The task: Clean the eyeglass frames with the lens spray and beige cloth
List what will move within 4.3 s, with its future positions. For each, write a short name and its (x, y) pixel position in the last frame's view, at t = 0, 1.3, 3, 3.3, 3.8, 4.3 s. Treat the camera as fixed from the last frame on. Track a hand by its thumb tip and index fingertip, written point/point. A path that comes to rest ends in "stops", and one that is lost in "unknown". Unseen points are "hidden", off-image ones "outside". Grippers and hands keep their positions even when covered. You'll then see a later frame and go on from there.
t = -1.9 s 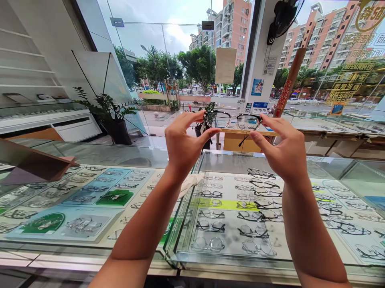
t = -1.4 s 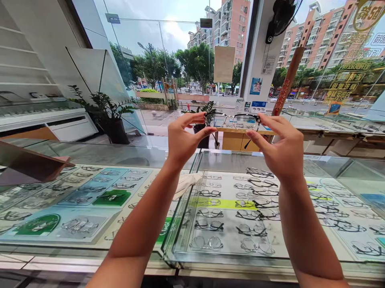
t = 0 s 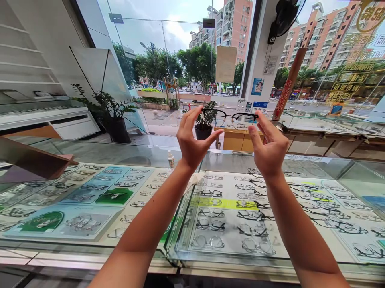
black-browed eyeglasses: (230, 120) (231, 133) (298, 178) (297, 177) hidden hidden
left hand: (223, 130)/(204, 108) (233, 142)/(229, 121) (233, 142)/(234, 138) (232, 144)/(235, 141) (233, 145)/(233, 146) (232, 145)/(229, 148)
right hand: (251, 129)/(255, 109) (241, 136)/(242, 139) (305, 170)/(306, 171) (304, 169)/(305, 171) (304, 167)/(306, 169) (298, 154)/(297, 157)

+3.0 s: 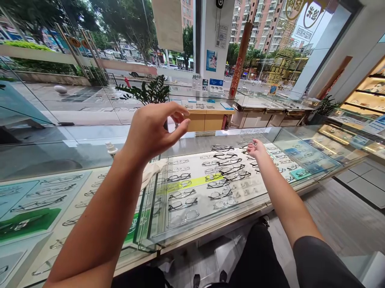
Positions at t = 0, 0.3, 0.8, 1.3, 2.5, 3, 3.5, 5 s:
thin-rimmed eyeglasses: hidden hidden hidden (248, 138) (200, 139) (189, 154) (183, 153) (192, 144)
left hand: (188, 122)/(189, 118) (188, 124)/(190, 120) (189, 125)/(189, 126) (186, 124)/(185, 128) (177, 132)/(173, 144) (187, 157)/(188, 155) (182, 152)/(180, 153) (186, 154)/(184, 152)
right hand: (252, 140)/(253, 141) (252, 139)/(252, 141) (251, 138)/(253, 140) (248, 128)/(247, 131) (210, 128)/(208, 130) (196, 142)/(195, 147) (184, 151)/(185, 150) (198, 140)/(197, 140)

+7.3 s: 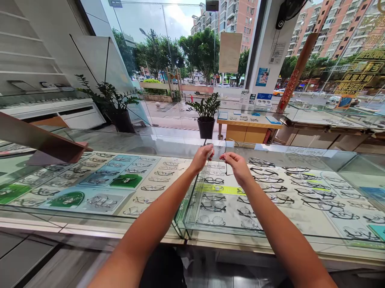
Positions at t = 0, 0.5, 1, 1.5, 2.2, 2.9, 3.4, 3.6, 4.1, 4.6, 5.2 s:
thin-rimmed eyeglasses: (226, 157) (222, 159) (227, 156) (232, 152) (233, 151) (233, 153) (233, 151) (234, 151) (234, 151) (231, 152) (225, 157)
small white spray bottle: (210, 153) (211, 154) (213, 155) (218, 160) (185, 142) (179, 150) stops
beige cloth: (185, 168) (185, 168) (185, 168) (185, 168) (185, 168) (185, 168) (196, 168) (194, 170) (200, 161) (209, 166) (212, 160)
left hand: (213, 144)/(212, 155) (216, 146)/(213, 156) (220, 151)/(215, 161) (226, 158)/(219, 165) (189, 145)/(188, 144) (186, 152)/(180, 149) (206, 164)/(199, 160) (204, 170)/(200, 166) (199, 145)/(198, 148) (211, 146)/(211, 148) (208, 152)/(215, 144)
right hand: (223, 155)/(222, 158) (220, 157)/(218, 161) (225, 154)/(223, 157) (229, 151)/(227, 154) (230, 150)/(229, 153) (229, 151)/(228, 154) (230, 151)/(228, 153) (230, 151)/(228, 153) (230, 151)/(229, 153) (229, 152)/(227, 156) (222, 157)/(220, 161)

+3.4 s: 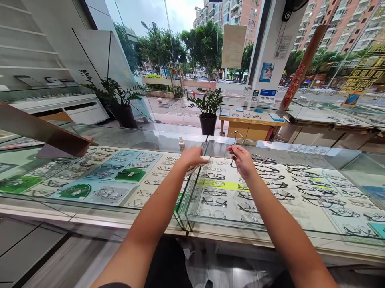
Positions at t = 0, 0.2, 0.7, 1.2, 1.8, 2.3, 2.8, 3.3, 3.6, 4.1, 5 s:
thin-rimmed eyeglasses: (235, 147) (236, 147) (236, 147) (233, 148) (227, 153) (226, 151) (227, 152) (226, 153) stops
beige cloth: (199, 162) (197, 163) (203, 153) (214, 156) (215, 150) (224, 147) (224, 148) (222, 151) (224, 150) (223, 154) (222, 155)
left hand: (207, 160)/(201, 155) (206, 165)/(202, 161) (201, 141)/(200, 143) (213, 142)/(213, 144) (210, 147)/(217, 140) (222, 145)/(226, 145) (225, 150)/(226, 145) (225, 149)/(224, 146) (226, 149)/(225, 146) (220, 146)/(221, 154) (222, 145)/(219, 152)
right hand: (231, 146)/(230, 149) (232, 147)/(230, 149) (232, 146)/(231, 148) (231, 148)/(229, 151) (224, 152)/(222, 157) (225, 152)/(223, 155) (226, 151)/(223, 153) (224, 154)/(222, 158) (223, 155)/(221, 156) (223, 156)/(222, 160) (223, 157)/(221, 162)

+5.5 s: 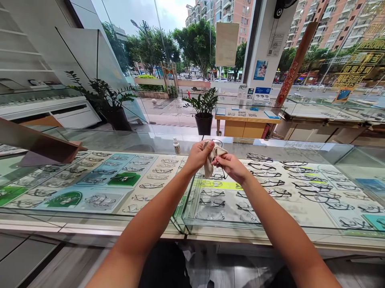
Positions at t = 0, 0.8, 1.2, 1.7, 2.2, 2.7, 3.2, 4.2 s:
thin-rimmed eyeglasses: (218, 156) (233, 145) (231, 145) (230, 146) stops
beige cloth: (212, 158) (217, 161) (218, 161) (221, 164) (221, 164) (222, 164) stops
left hand: (215, 143)/(213, 152) (221, 148)/(221, 152) (221, 149)/(220, 151) (228, 157)/(224, 163) (231, 160)/(228, 157) (225, 150)/(225, 155) (227, 154)/(227, 153) (226, 152)/(229, 151)
right hand: (216, 157)/(214, 162) (233, 142)/(230, 146) (230, 144)/(227, 148) (228, 144)/(225, 148) (228, 144)/(225, 148) (226, 146)/(224, 150) (227, 146)/(224, 149) (229, 143)/(228, 149)

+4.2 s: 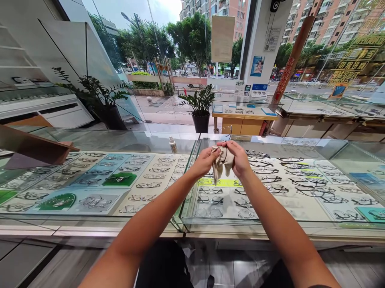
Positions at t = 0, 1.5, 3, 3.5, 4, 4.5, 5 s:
thin-rimmed eyeglasses: (226, 145) (233, 141) (215, 140) stops
beige cloth: (222, 162) (196, 159) (195, 146) (196, 146) (197, 147) (199, 149) (201, 152)
left hand: (223, 150)/(226, 148) (197, 131)/(193, 148) (212, 141)/(198, 130) (213, 142)/(197, 133) (213, 142)/(197, 133) (214, 145)/(198, 132) (215, 145)/(202, 132)
right hand: (226, 141)/(225, 146) (232, 139)/(230, 145) (224, 145)/(235, 135) (224, 144)/(234, 134) (227, 143)/(234, 133) (240, 138)/(236, 139) (240, 137)/(238, 138)

